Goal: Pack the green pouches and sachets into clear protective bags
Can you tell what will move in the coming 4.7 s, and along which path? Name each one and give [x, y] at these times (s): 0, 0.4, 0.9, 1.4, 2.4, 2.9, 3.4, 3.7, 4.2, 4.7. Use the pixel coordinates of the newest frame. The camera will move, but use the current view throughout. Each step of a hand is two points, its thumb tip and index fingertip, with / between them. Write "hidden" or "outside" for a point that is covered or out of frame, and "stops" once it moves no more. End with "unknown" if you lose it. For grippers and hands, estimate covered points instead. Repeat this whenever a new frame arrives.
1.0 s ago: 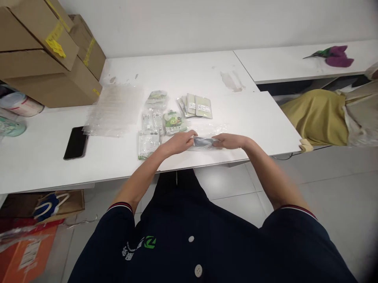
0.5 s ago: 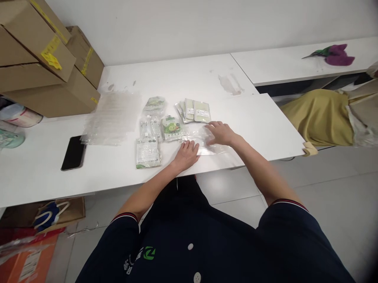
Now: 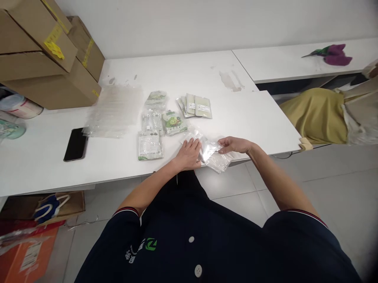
green and silver foil pouch: [207, 150] [206, 149] [200, 136] [212, 148] [224, 130] [221, 131] [223, 133] stops
green and silver foil pouch: [203, 107] [203, 107] [203, 107] [203, 107] [203, 107] [203, 107] [202, 107] [216, 90] [167, 148] [163, 150]
clear plastic bag: [211, 153] [208, 152] [201, 137] [212, 148] [224, 130] [221, 131] [223, 133] stops
clear plastic bag: [116, 110] [116, 110] [116, 110] [116, 110] [116, 110] [114, 108] [112, 108] [153, 118] [178, 143] [178, 140]
left hand: [200, 161]/[202, 144] [196, 148]/[204, 138] [195, 138]/[201, 127] [204, 143]/[210, 145] [168, 140]/[174, 136] [127, 126]/[125, 121] [109, 111]/[109, 115] [162, 143]/[164, 144] [161, 172]/[166, 167] [154, 160]/[158, 156]
right hand: [219, 153]/[217, 151] [213, 150]/[215, 146] [206, 133]/[209, 135] [217, 152]/[208, 139] [224, 145]/[227, 133] [220, 127]/[223, 125] [206, 118]/[204, 116] [218, 104]/[216, 102] [186, 151]/[174, 146] [179, 158]/[169, 153]

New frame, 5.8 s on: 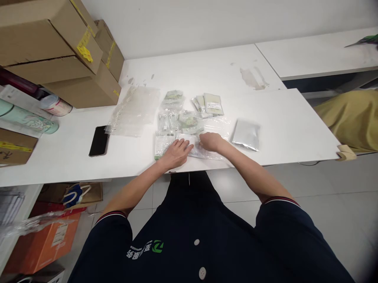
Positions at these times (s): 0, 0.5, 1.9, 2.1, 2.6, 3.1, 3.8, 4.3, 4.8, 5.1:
green and silver foil pouch: [191, 145] [198, 146] [201, 147] [208, 149] [207, 157] [223, 151] [224, 129] stops
green and silver foil pouch: [213, 104] [213, 104] [213, 104] [213, 104] [213, 104] [213, 104] [213, 104] [212, 103] [223, 83] [212, 94]
clear plastic bag: [201, 138] [199, 141] [205, 153] [211, 153] [208, 157] [223, 151] [224, 129] stops
left hand: [187, 155]/[192, 146] [188, 143]/[192, 142] [192, 145]/[200, 138] [196, 148]/[203, 139] [201, 146]/[206, 147] [209, 147]/[220, 147] [137, 129]/[135, 124] [143, 124]/[144, 121] [122, 124]/[121, 120] [130, 139]/[133, 139]
right hand: [201, 144]/[201, 144] [207, 150]/[203, 151] [212, 153]/[207, 151] [209, 146]/[212, 142] [208, 145]/[216, 150] [226, 153]/[217, 141] [221, 139]/[225, 138] [216, 115]/[215, 107] [235, 84]/[229, 87] [224, 98]/[223, 107]

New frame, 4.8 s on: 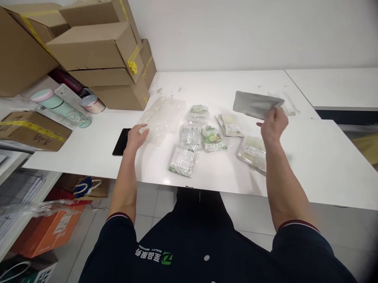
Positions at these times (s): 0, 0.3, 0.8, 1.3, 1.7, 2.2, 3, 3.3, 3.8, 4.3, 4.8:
green and silver foil pouch: [257, 105] [248, 116] [265, 126] [209, 173] [204, 180] [205, 181] [217, 167] [216, 167] [216, 168] [213, 171] [212, 172]
clear plastic bag: [162, 119] [161, 120] [167, 117] [215, 158] [215, 159] [215, 160] [217, 153] [215, 153] [214, 154] [213, 157] [213, 157]
left hand: [149, 129]/[147, 125] [152, 144]/[154, 144] [172, 138]/[176, 133] [204, 193]/[210, 190] [199, 190]/[202, 191] [203, 191]/[202, 193] [206, 155]/[200, 160] [205, 156]/[199, 154] [202, 156]/[197, 158] [202, 161]/[191, 164] [201, 162]/[190, 164]
right hand: [271, 108]/[263, 110] [262, 122]/[257, 130] [278, 143]/[273, 145] [228, 182]/[219, 178] [221, 186]/[212, 185] [218, 205]/[209, 184] [225, 164]/[233, 175] [226, 166]/[237, 171] [225, 165]/[241, 171] [225, 166]/[239, 173] [224, 168]/[236, 174]

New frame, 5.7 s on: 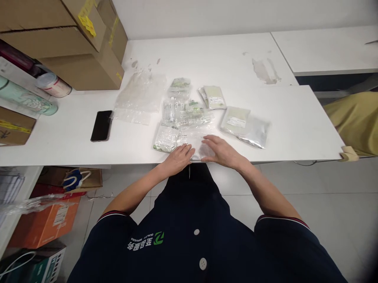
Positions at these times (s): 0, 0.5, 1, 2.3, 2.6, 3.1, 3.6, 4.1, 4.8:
green and silver foil pouch: [197, 149] [205, 150] [199, 140] [197, 158] [193, 158] [187, 152] [207, 127] [206, 126] [204, 127]
clear plastic bag: [195, 135] [202, 139] [199, 139] [197, 158] [193, 158] [187, 152] [207, 127] [206, 126] [204, 127]
left hand: [191, 160]/[195, 151] [192, 150]/[193, 152] [195, 135]/[191, 121] [197, 159]/[205, 147] [193, 159]/[205, 146] [191, 146]/[204, 136] [213, 132]/[215, 129] [201, 140]/[205, 136] [130, 124]/[133, 116]
right hand: [202, 157]/[202, 142] [215, 154]/[212, 156] [210, 141]/[217, 148] [218, 137]/[220, 146] [209, 139]/[210, 139] [198, 154]/[196, 145] [210, 134]/[213, 139] [211, 138]/[214, 146] [205, 124]/[204, 125]

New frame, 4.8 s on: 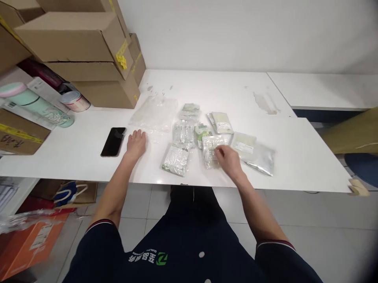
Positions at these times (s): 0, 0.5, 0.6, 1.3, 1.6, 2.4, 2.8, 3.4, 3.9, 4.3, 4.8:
green and silver foil pouch: [222, 123] [223, 116] [228, 112] [174, 171] [174, 171] [172, 152] [169, 153] [159, 138] [152, 139] [152, 132] [143, 142]
clear plastic bag: [154, 115] [155, 113] [153, 112] [178, 151] [178, 151] [172, 139] [169, 139] [160, 134] [153, 137] [152, 132] [143, 142]
left hand: [143, 141]/[147, 133] [129, 123]/[132, 124] [131, 127]/[134, 124] [181, 189]/[187, 185] [173, 185]/[178, 181] [155, 147]/[155, 153] [157, 151]/[158, 145] [149, 140]/[151, 143] [152, 142]/[142, 135] [146, 142]/[150, 145] [142, 142]/[138, 135]
right hand: [217, 148]/[215, 148] [226, 126]/[226, 125] [235, 121]/[235, 119] [186, 177]/[177, 173] [185, 189]/[178, 175] [176, 143]/[181, 147] [177, 158]/[172, 151] [169, 130]/[168, 133] [163, 140]/[158, 135] [160, 135]/[158, 134] [165, 138]/[167, 134]

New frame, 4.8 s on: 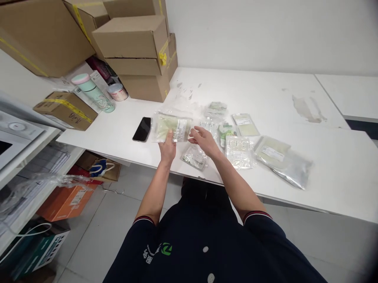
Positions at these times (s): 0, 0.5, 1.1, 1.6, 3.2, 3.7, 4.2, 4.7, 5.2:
green and silver foil pouch: [172, 129] [170, 130] [177, 119] [173, 130] [172, 137] stops
green and silver foil pouch: [246, 124] [246, 124] [246, 124] [246, 124] [244, 122] [262, 104] [245, 128] [213, 146] [212, 148]
clear plastic bag: [172, 129] [170, 130] [177, 119] [173, 130] [172, 137] stops
clear plastic bag: [182, 104] [182, 104] [182, 104] [182, 104] [177, 71] [187, 44] [245, 91] [196, 133] [208, 139]
left hand: [170, 129]/[167, 124] [173, 131]/[170, 122] [173, 134]/[174, 136] [168, 137]/[163, 137] [177, 99]/[172, 105] [170, 79]/[171, 75] [177, 114]/[175, 97] [174, 147]/[173, 133] [204, 166]/[210, 155]
right hand: [191, 129]/[192, 127] [195, 143]/[192, 129] [188, 131]/[188, 135] [177, 137]/[180, 135] [238, 125]/[251, 122] [269, 103]/[269, 102] [258, 124]/[243, 126] [220, 142]/[220, 138] [211, 145]/[213, 149]

